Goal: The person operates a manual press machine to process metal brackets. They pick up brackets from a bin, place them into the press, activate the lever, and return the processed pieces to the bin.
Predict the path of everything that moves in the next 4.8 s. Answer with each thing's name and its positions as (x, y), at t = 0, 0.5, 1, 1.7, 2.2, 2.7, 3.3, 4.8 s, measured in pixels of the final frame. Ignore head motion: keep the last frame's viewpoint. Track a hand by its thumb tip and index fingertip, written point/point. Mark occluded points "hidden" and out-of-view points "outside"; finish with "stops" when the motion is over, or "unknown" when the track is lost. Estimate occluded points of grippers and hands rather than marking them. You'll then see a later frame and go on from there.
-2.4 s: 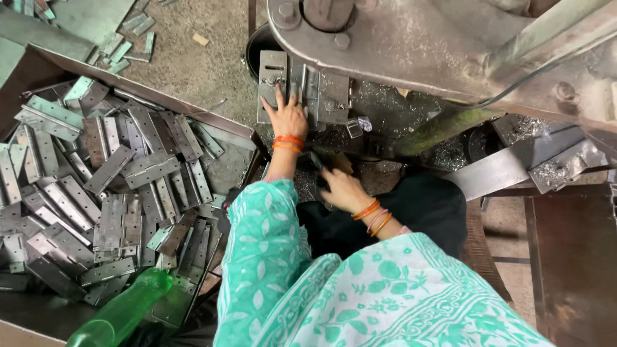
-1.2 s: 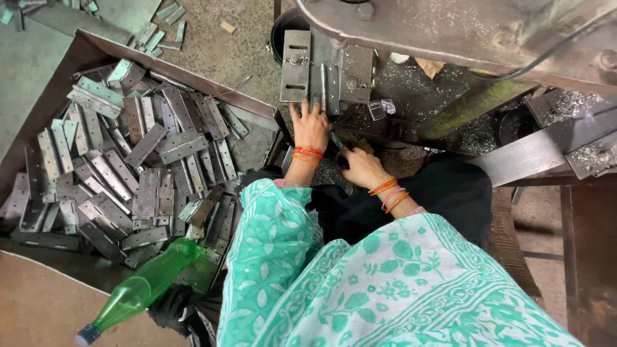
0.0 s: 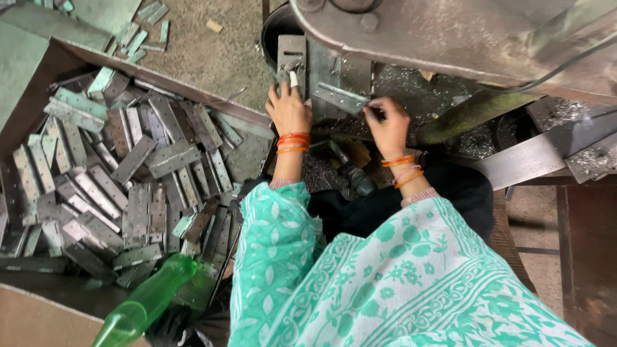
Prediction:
steel hinge bracket: (342, 97) (328, 89) (330, 90) (335, 68) (335, 68) (333, 59) stops
left hand: (311, 102)/(298, 87) (332, 122)/(323, 102) (329, 116)/(323, 102) (336, 92)/(330, 83) (338, 98)/(331, 82) (336, 83)/(325, 72) (263, 160)/(254, 153) (339, 136)/(330, 115)
right hand: (366, 108)/(373, 103) (348, 157)/(349, 136) (354, 198)/(351, 172) (356, 182)/(355, 160) (354, 194)/(355, 171) (349, 194)/(347, 178) (365, 177)/(363, 161) (361, 186)/(361, 170)

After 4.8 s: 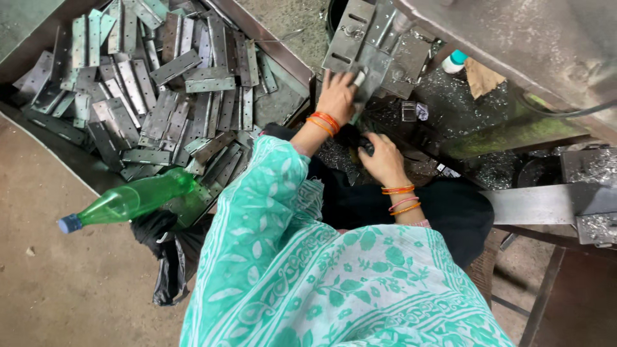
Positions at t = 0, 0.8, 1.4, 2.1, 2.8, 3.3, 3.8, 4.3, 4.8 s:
black-handled press lever: (366, 146) (361, 147) (354, 137) (351, 148) (347, 153) (345, 153) (353, 139) (354, 135) (343, 149)
steel hinge bracket: (386, 29) (386, 29) (386, 29) (377, 11) (376, 6) hidden hidden hidden hidden
steel hinge bracket: (371, 75) (370, 88) (364, 61) (363, 54) (364, 47) (369, 32) (375, 19) (377, 20) (380, 7)
left hand: (358, 101)/(358, 79) (365, 103)/(356, 86) (358, 92)/(351, 70) (357, 83)/(357, 58) (355, 76)/(355, 57) (358, 58)/(355, 50) (366, 42)/(367, 29) (365, 55)/(363, 42) (370, 38)/(368, 19)
right hand: (359, 149)/(365, 136) (355, 150)/(363, 136) (349, 148)/(356, 129) (348, 159)/(354, 138) (345, 162)/(350, 143) (339, 163)/(343, 145) (348, 151)/(356, 131) (350, 144)/(355, 127) (339, 155)/(341, 141)

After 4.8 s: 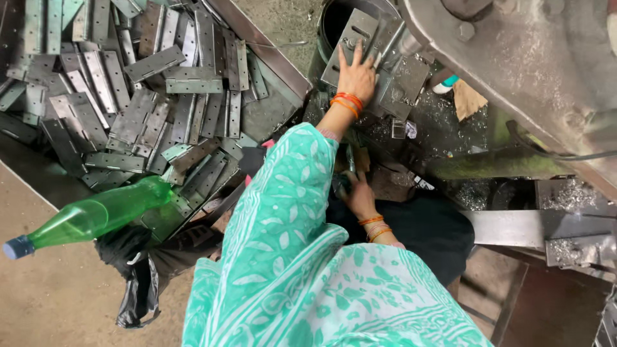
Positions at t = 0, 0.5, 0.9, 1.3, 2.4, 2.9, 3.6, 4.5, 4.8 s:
black-handled press lever: (344, 183) (352, 174) (354, 179) (365, 171) (364, 181) (346, 185) (354, 180) (350, 192) (361, 170)
steel hinge bracket: (390, 44) (373, 84) (367, 101) (372, 106) (363, 83) (371, 75) (375, 68) (379, 71) (386, 60)
left hand: (378, 74)/(377, 54) (360, 114)/(358, 103) (352, 126)/(353, 113) (359, 115)/(362, 99) (355, 122)/(356, 91) (360, 107)/(361, 82) (365, 95)/(364, 80) (363, 97)/(365, 88) (374, 85)/(375, 78)
right hand: (338, 187)/(341, 172) (347, 180)/(354, 166) (347, 183)/(356, 169) (356, 168)/(364, 154) (361, 129)/(363, 111) (339, 190)/(343, 173) (346, 187)/(355, 167) (343, 196)/(351, 174) (356, 176)/(363, 158)

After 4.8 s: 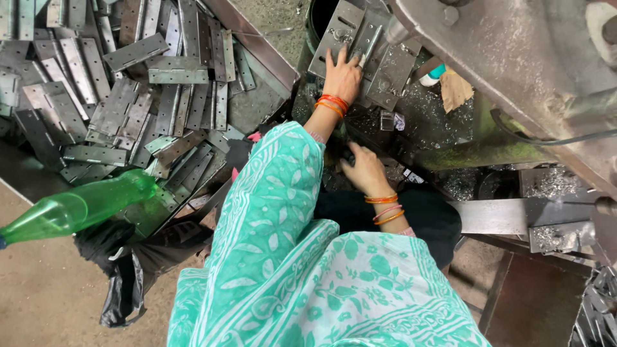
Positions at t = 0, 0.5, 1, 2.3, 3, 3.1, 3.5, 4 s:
black-handled press lever: (348, 156) (339, 173) (335, 170) (352, 156) (353, 165) (353, 166) (348, 161) (332, 170)
steel hinge bracket: (371, 46) (371, 42) (376, 25) (378, 39) (378, 39) (378, 39) (380, 31) hidden
steel hinge bracket: hidden hidden hidden hidden (334, 75) (359, 81) (362, 66) (364, 45)
left hand: (359, 72)/(360, 65) (356, 79)/(354, 72) (365, 58)/(361, 47) (179, 121)/(172, 110) (324, 114)/(324, 94) (341, 122)/(345, 101) (350, 98)/(351, 87) (347, 88)/(360, 65)
right hand: (343, 163)/(350, 145) (332, 177)/(336, 158) (328, 175)/(332, 158) (346, 159)/(351, 142) (346, 169)/(352, 152) (345, 168)/(352, 150) (342, 171)/(351, 147) (328, 173)/(332, 156)

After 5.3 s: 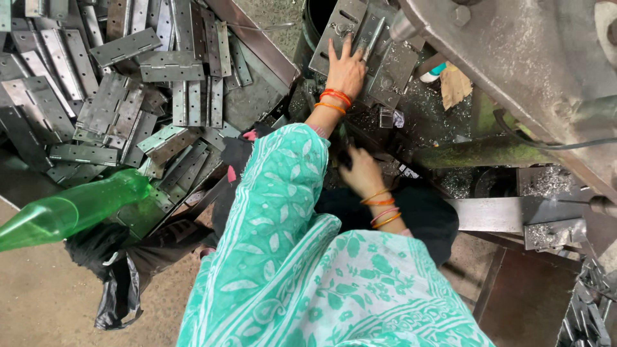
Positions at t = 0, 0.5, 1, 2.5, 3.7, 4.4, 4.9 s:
black-handled press lever: (345, 159) (346, 162) (335, 174) (349, 175) (338, 159) (339, 163) (329, 177)
steel hinge bracket: (373, 40) (375, 46) (378, 31) (364, 94) (356, 62) (356, 68) (358, 61)
left hand: (365, 65)/(363, 57) (363, 78)/(360, 58) (367, 63)/(361, 53) (340, 82)/(338, 73) (347, 86)/(348, 65) stops
right hand: (340, 169)/(348, 149) (341, 169)/(347, 150) (325, 179)/(330, 162) (365, 121)/(377, 109) (333, 167)/(343, 145) (333, 175)/(344, 149) (324, 184)/(332, 165)

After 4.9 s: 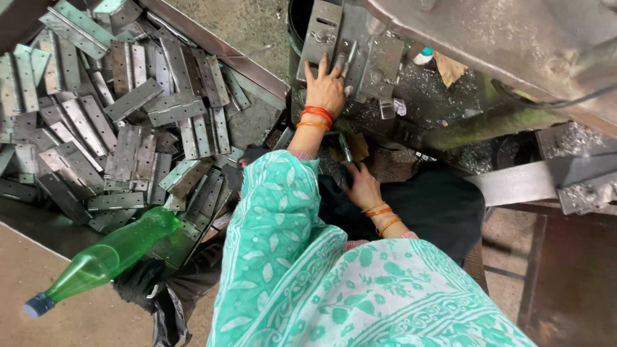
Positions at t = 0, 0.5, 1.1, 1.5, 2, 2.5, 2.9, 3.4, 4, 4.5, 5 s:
black-handled press lever: (346, 175) (354, 157) (356, 155) (348, 174) (351, 174) (358, 153) (351, 171) (374, 141) (372, 148) (371, 154) (372, 155)
steel hinge bracket: (349, 62) (351, 50) (353, 52) (356, 47) (360, 32) (362, 27) (365, 23) (373, 26) stops
steel hinge bracket: hidden hidden hidden hidden hidden hidden hidden hidden (187, 182) (187, 180) (214, 182)
left hand: (348, 87)/(343, 68) (346, 76)/(343, 64) (346, 80)/(347, 65) (347, 79)/(347, 65) (353, 61)/(354, 43) (356, 67)/(351, 57) (361, 66)/(354, 50) (250, 121)/(238, 114) (211, 175)/(187, 168) (208, 181)/(178, 170) (209, 183)/(183, 179)
right hand: (342, 184)/(345, 164) (350, 167)/(356, 147) (352, 165)/(357, 146) (348, 182)/(350, 161) (344, 175)/(345, 157) (357, 163)/(360, 147) (344, 180)/(345, 162) (366, 147)/(367, 131) (364, 156)/(364, 144) (363, 164)/(364, 150) (367, 162)/(367, 148)

